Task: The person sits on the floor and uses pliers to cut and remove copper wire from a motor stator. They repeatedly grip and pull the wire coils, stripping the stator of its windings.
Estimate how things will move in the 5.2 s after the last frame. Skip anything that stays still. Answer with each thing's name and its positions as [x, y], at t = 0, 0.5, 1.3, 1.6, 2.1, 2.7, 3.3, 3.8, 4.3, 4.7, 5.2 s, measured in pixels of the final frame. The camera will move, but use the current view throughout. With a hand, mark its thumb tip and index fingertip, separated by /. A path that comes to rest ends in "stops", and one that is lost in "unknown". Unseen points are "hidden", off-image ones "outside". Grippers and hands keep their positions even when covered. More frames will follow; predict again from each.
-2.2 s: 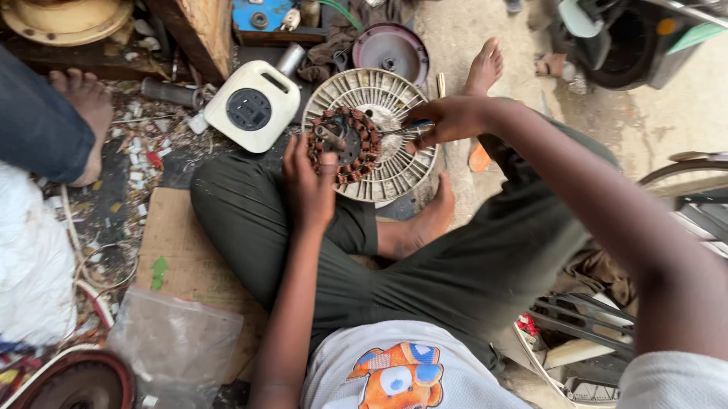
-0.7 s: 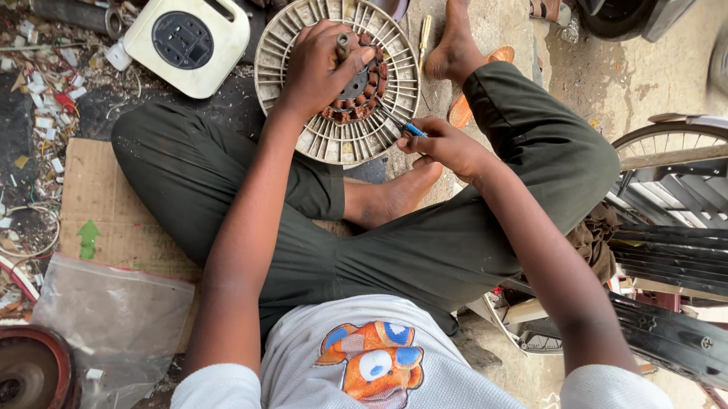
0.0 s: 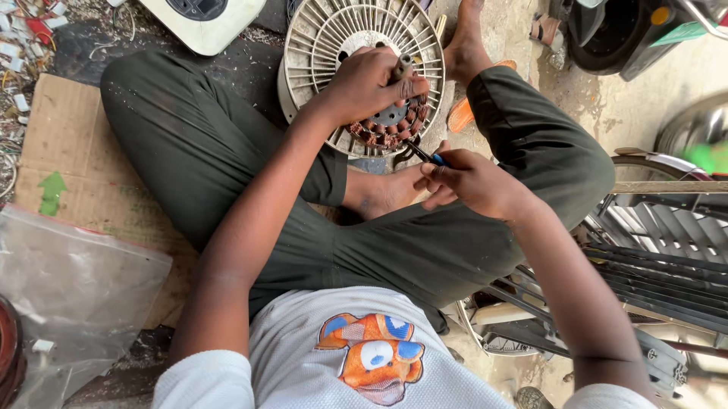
motor stator with copper windings: [390, 110] [392, 111] [400, 102] [400, 105] [400, 99] [392, 110] [399, 102] [394, 107] stops
blue-handled pliers: [428, 157] [422, 168] [422, 159] [421, 158] [423, 150] [410, 159] [422, 157] [416, 156] [414, 163] stops
left hand: [424, 88]/[393, 87] [425, 95]/[393, 91] [427, 80]/[400, 89] [434, 80]/[401, 84] [439, 81]/[410, 84] [436, 83]/[395, 87] [436, 82]/[395, 84] [442, 93]/[400, 81] [440, 92]/[399, 81] [437, 92]/[397, 82] [433, 92]/[396, 82]
right hand: [427, 166]/[420, 176] [414, 175]/[418, 181] [425, 166]/[428, 174] [415, 162]/[420, 177] [415, 157]/[424, 171] [407, 160]/[414, 158] [413, 176]/[414, 150] [405, 167]/[398, 166] [397, 182]/[393, 161] [396, 171]/[398, 172] [394, 166]/[402, 177]

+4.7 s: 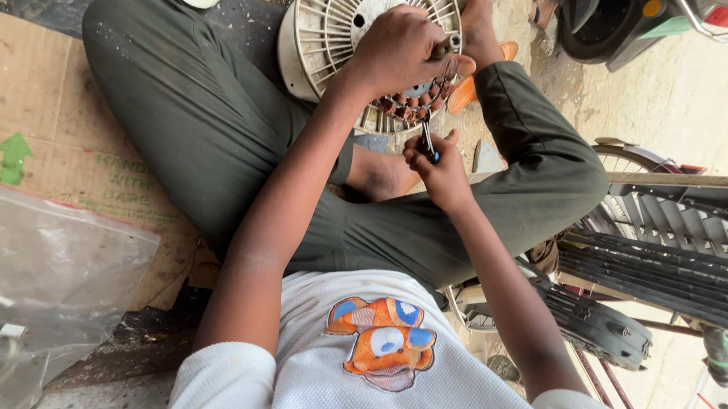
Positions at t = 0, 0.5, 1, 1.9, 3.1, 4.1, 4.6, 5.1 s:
motor stator with copper windings: [416, 86] [413, 89] [413, 83] [469, 94] [380, 69] hidden hidden [438, 90]
blue-handled pliers: [430, 145] [427, 145] [423, 137] [384, 163] [397, 131] [413, 143] [408, 146] [419, 145]
left hand: [467, 72]/[420, 57] [462, 71]/[418, 56] [461, 76]/[415, 54] [395, 179]/[385, 172] [403, 147]/[392, 160] [426, 153]/[396, 168] [435, 130]/[408, 150] [434, 154]/[402, 168]
right hand: [408, 154]/[409, 155] [407, 149]/[415, 160] [406, 133]/[409, 136] [480, 137]/[465, 147] [390, 36]/[381, 45] unknown

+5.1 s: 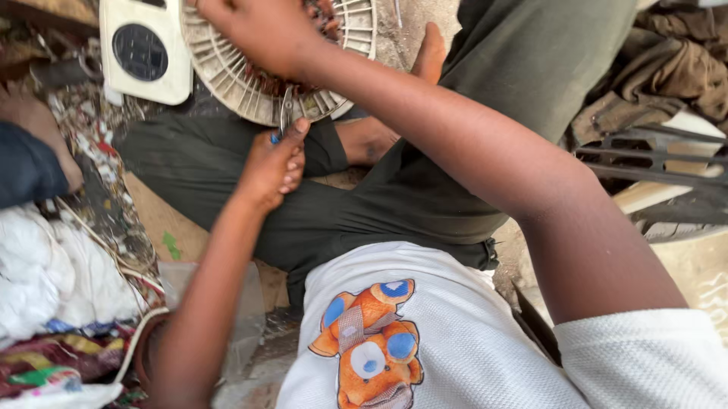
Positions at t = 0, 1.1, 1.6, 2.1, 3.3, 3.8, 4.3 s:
motor stator with copper windings: [290, 48] [288, 41] [290, 51] [267, 65] [179, 52] stops
blue-handled pliers: [282, 127] [298, 141] [294, 165] [272, 177] [318, 148] [311, 166] [335, 136]
left hand: [305, 122]/[287, 155] [306, 146]/[300, 152] [298, 161]/[315, 164] [278, 178]/[286, 197] [315, 161]/[326, 163] [335, 185]/[317, 181] [180, 67]/[169, 68]
right hand: [201, 0]/[219, 16] [189, 13]/[238, 40] [202, 5]/[258, 28] outside [343, 147]/[348, 145] [321, 172]/[314, 171] [340, 151]/[329, 154]

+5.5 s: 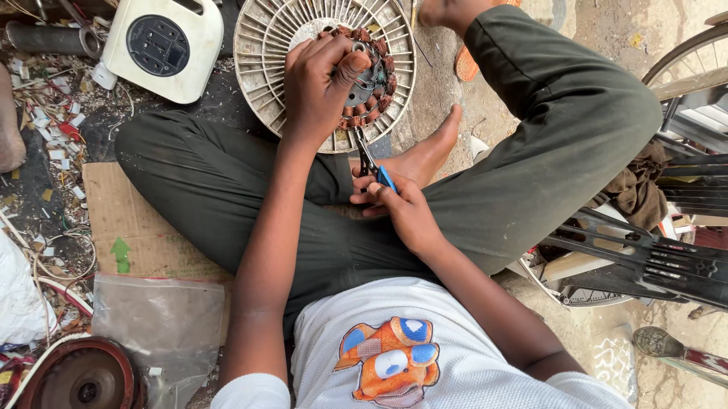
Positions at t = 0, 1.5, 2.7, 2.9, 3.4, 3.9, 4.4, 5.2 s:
left hand: [364, 60]/[348, 68] [361, 63]/[348, 68] [357, 64]/[348, 75] [356, 63]/[352, 73] [334, 51]/[349, 62] [358, 62]/[357, 69] [366, 67]/[360, 72] [368, 69]/[362, 76]
right hand: [375, 186]/[359, 182] [364, 166]/[371, 186] [361, 166]/[355, 162] [363, 168]/[368, 179] [368, 177]/[364, 172] [369, 167]/[365, 167] [373, 164]/[366, 161] [374, 166]/[375, 164]

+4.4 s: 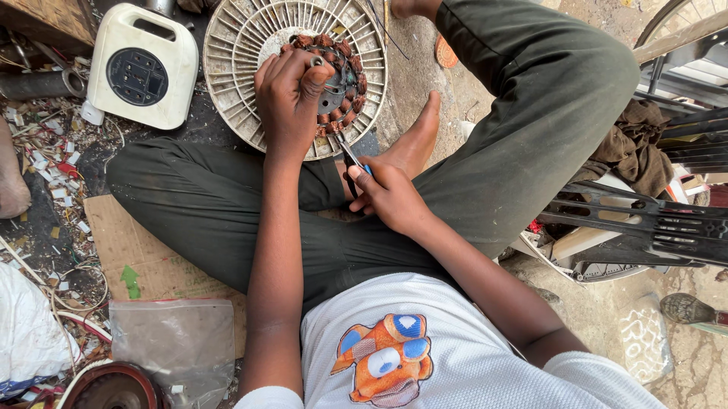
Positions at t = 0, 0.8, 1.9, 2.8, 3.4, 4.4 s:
motor stator with copper windings: [323, 85] [325, 86] [331, 104] [330, 96] [339, 100] [325, 112]
blue-handled pliers: [353, 162] [353, 165] [360, 162] [343, 168] [341, 179] [342, 183]
left hand: [323, 73]/[324, 78] [326, 75]/[327, 81] [316, 124]/[295, 104] [347, 186]/[347, 202] [386, 93]/[365, 17] [335, 90]/[335, 54]
right hand: [351, 167]/[346, 164] [352, 169]/[355, 165] [364, 153]/[370, 173] [348, 172]/[343, 173] [340, 182]/[322, 177] [351, 176]/[336, 178]

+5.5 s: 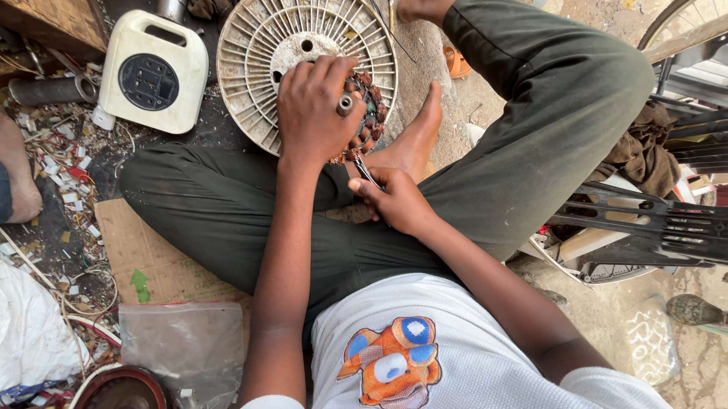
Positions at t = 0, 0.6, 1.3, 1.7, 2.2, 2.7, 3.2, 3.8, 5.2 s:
motor stator with copper windings: [342, 114] [345, 112] [327, 124] [327, 110] [326, 109] [327, 111] [318, 105] [334, 108] [348, 106]
blue-handled pliers: [367, 177] [364, 198] [384, 183] [377, 184] [375, 183] [372, 181] [359, 171] [363, 166] [374, 170]
left hand: [358, 94]/[352, 61] [355, 87]/[343, 53] [355, 165]/[342, 147] [345, 159]/[344, 147] [341, 158]/[341, 149] [342, 162]/[343, 156] [343, 154]/[339, 148] [347, 188]/[336, 180] [379, 76]/[379, 63]
right hand: [356, 182]/[363, 196] [362, 213]/[371, 208] [379, 196]/[381, 185] [384, 196]/[385, 189] [382, 196]/[376, 189] [375, 191]/[365, 175] [361, 179]/[359, 169] [370, 174]/[368, 169] [368, 180]/[366, 188]

